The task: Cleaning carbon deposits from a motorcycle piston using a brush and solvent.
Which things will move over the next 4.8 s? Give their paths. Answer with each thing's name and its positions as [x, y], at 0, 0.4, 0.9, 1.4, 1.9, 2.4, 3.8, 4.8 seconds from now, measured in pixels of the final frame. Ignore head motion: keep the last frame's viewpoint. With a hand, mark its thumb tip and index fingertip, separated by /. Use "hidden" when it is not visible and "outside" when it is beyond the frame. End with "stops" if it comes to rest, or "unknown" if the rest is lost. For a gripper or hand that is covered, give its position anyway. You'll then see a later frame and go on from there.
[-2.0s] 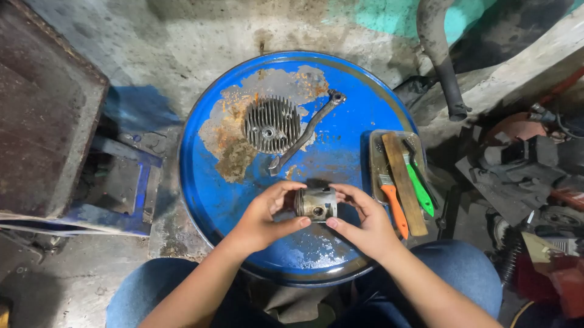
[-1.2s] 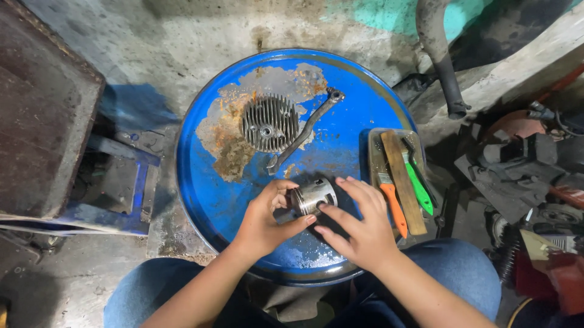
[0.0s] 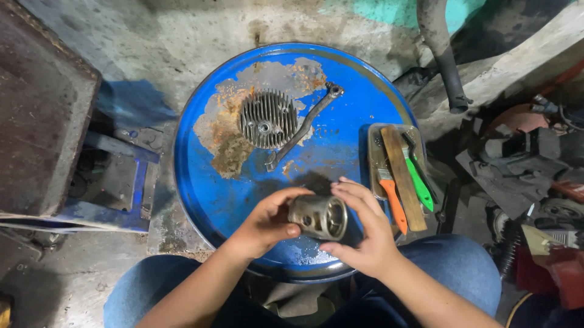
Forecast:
metal motorcycle piston: [318, 217] [329, 228] [327, 217] [323, 213] [318, 203] [319, 203] [315, 208] [286, 179]
left hand: [300, 232]/[313, 199] [309, 238]/[320, 193] [306, 215]/[313, 188] [312, 214]/[311, 191] [306, 206]/[303, 186] [309, 223]/[302, 182] [312, 225]/[306, 194] [272, 180]/[276, 172]
right hand: [321, 249]/[335, 192] [317, 253]/[334, 207] [319, 228]/[331, 198] [318, 224]/[323, 192] [331, 214]/[329, 183] [329, 225]/[338, 172] [321, 227]/[320, 188] [392, 225]/[392, 195]

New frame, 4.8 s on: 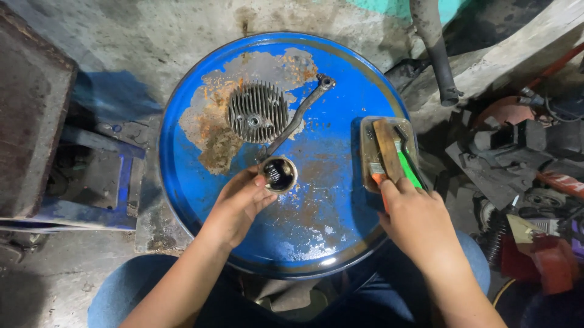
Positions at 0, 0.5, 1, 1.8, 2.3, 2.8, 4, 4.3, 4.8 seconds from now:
metal motorcycle piston: [278, 174] [279, 175] [284, 181] [283, 182] [283, 183] [286, 186] [289, 193] stops
orange-handled paintbrush: [379, 179] [386, 160] [386, 160] [428, 159] [418, 165] [413, 163] [408, 163] [407, 159] [408, 165]
left hand: [263, 176]/[268, 167] [264, 177]/[269, 168] [274, 184]/[270, 167] [275, 191]/[268, 169] [288, 202]/[270, 173] [293, 208]/[272, 172] [299, 219]/[274, 180] [299, 219]/[275, 179] [302, 219]/[279, 178]
right hand: [385, 218]/[385, 189] [386, 166]/[394, 155] [378, 165]/[383, 153] [438, 157]/[429, 143] [428, 151]/[411, 166] [418, 151]/[403, 163] [405, 152]/[401, 162] stops

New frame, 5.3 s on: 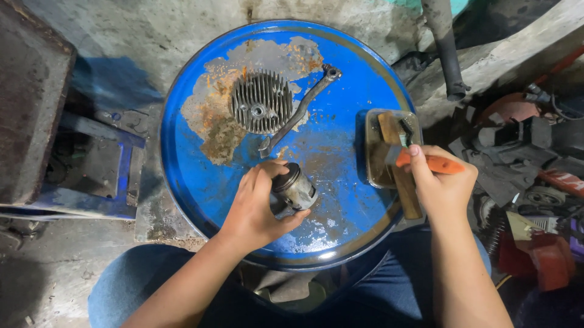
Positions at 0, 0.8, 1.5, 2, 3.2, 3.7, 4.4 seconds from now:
left hand: [303, 211]/[286, 173] [293, 204]/[286, 170] [290, 203]/[285, 168] [293, 201]/[285, 168] stops
right hand: [415, 146]/[407, 159] [413, 143]/[407, 155] [418, 146]/[413, 159] [420, 144]/[414, 148] [418, 145]/[412, 150] [417, 147]/[408, 156] [419, 146]/[413, 154]

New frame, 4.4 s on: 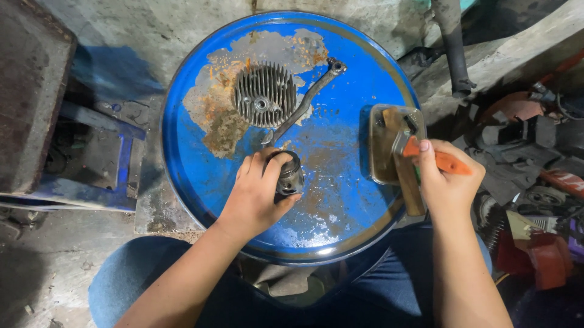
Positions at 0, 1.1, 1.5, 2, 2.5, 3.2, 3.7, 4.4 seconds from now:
orange-handled paintbrush: [423, 153] [423, 149] [425, 152] [426, 153] [426, 156] [423, 150] [366, 178] [349, 185]
right hand: [425, 142]/[418, 150] [429, 140]/[420, 147] [428, 140]/[419, 148] [429, 141]/[421, 149] [429, 141]/[415, 151] [427, 139]/[419, 148] [371, 176]/[361, 173] [349, 188]/[341, 183]

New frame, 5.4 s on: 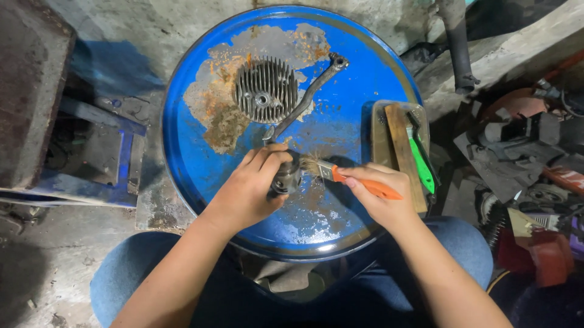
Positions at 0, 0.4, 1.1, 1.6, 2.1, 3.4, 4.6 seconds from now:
metal motorcycle piston: [286, 173] [286, 174] [288, 172] [290, 172] [294, 170] [299, 166] [298, 164]
orange-handled paintbrush: [349, 178] [340, 193] [336, 197] [338, 199] [347, 192] stops
left hand: [282, 195]/[290, 159] [282, 197]/[293, 161] [285, 194]/[292, 156] [291, 192]/[296, 153] [298, 186]/[299, 151] [304, 184]/[302, 144] [306, 180]/[299, 140]
right hand: [347, 178]/[340, 174] [339, 195]/[330, 193] [332, 199]/[324, 197] [336, 201]/[328, 198] [347, 195]/[339, 192] [344, 192]/[336, 189] [341, 196]/[336, 187]

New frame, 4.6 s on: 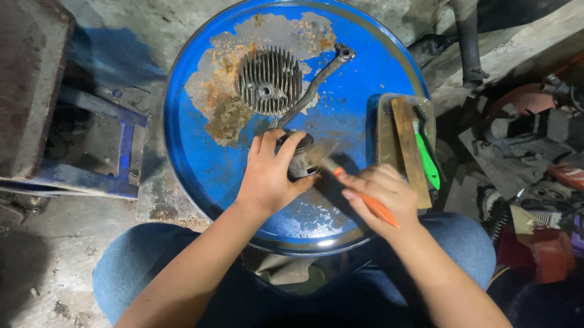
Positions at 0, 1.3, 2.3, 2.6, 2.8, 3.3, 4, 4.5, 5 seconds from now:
orange-handled paintbrush: [349, 182] [387, 162] stops
green-handled paintbrush: [422, 150] [422, 150] [422, 150] [431, 142] [435, 144] [460, 128] [475, 120] [487, 124] [477, 121]
thin black brush: [428, 143] [430, 140] [396, 144] stops
right hand: [345, 190]/[340, 181] [433, 155]/[444, 143] [421, 151]/[425, 149] [427, 163]/[441, 159] [429, 168]/[445, 163] [447, 129]/[450, 120] [446, 118]/[454, 102] [454, 118]/[461, 104] [449, 115]/[453, 104]

